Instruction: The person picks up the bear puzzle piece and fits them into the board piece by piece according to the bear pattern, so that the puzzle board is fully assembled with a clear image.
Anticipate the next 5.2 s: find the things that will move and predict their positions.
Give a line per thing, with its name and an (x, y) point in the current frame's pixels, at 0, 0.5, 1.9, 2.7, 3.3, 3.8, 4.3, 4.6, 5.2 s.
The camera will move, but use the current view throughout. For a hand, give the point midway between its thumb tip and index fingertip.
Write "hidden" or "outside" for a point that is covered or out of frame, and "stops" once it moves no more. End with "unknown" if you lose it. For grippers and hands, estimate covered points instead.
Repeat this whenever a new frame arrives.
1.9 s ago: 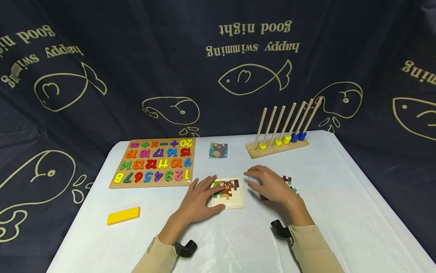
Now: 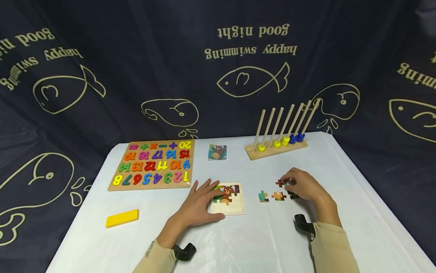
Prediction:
dark brown puzzle piece with teal tip: (282, 183) (281, 181) (237, 195) stops
right hand: (285, 185) (282, 184) (238, 198) (240, 191) (238, 192) (240, 190) (266, 190) (267, 198) (261, 195)

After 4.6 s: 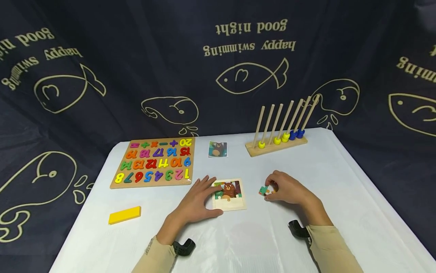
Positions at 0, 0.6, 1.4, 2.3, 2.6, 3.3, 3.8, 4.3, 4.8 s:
teal green puzzle piece: (264, 190) (260, 189) (231, 196) (221, 198) (221, 198) stops
left hand: (223, 201) (219, 200) (218, 198) (218, 194) (218, 193) unknown
right hand: (267, 194) (261, 191) (231, 196) (225, 199) (224, 200) (223, 196) stops

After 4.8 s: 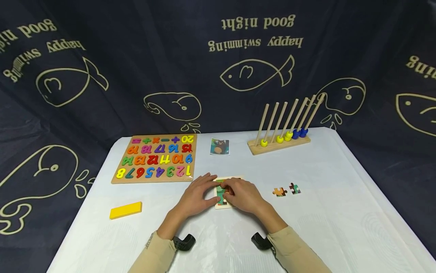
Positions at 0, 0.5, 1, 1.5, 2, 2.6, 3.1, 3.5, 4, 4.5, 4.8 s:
orange bear belly puzzle piece: (279, 192) (279, 192) (280, 192) (280, 192) (279, 190) (268, 190) (249, 193) (232, 195) (230, 197) stops
right hand: (223, 192) (222, 193) (244, 187) (277, 193) (281, 193) (269, 193) (250, 195) (235, 198) (231, 201) (235, 194) (234, 195)

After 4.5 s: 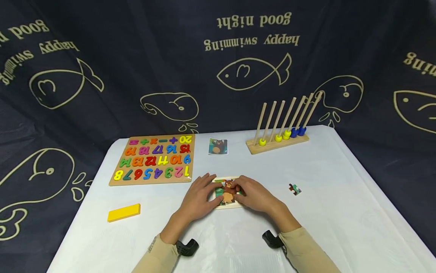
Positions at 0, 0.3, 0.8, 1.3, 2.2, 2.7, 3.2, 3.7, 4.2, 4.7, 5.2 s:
teal and brown corner puzzle piece: (294, 190) (294, 190) (294, 190) (294, 190) (296, 188) (296, 188) (296, 188) (295, 190) (287, 188) (264, 191) (244, 194)
right hand: (233, 194) (233, 195) (232, 197) (233, 196) (280, 183) (294, 189) (293, 189) (295, 192) (288, 191) (264, 194) (245, 196)

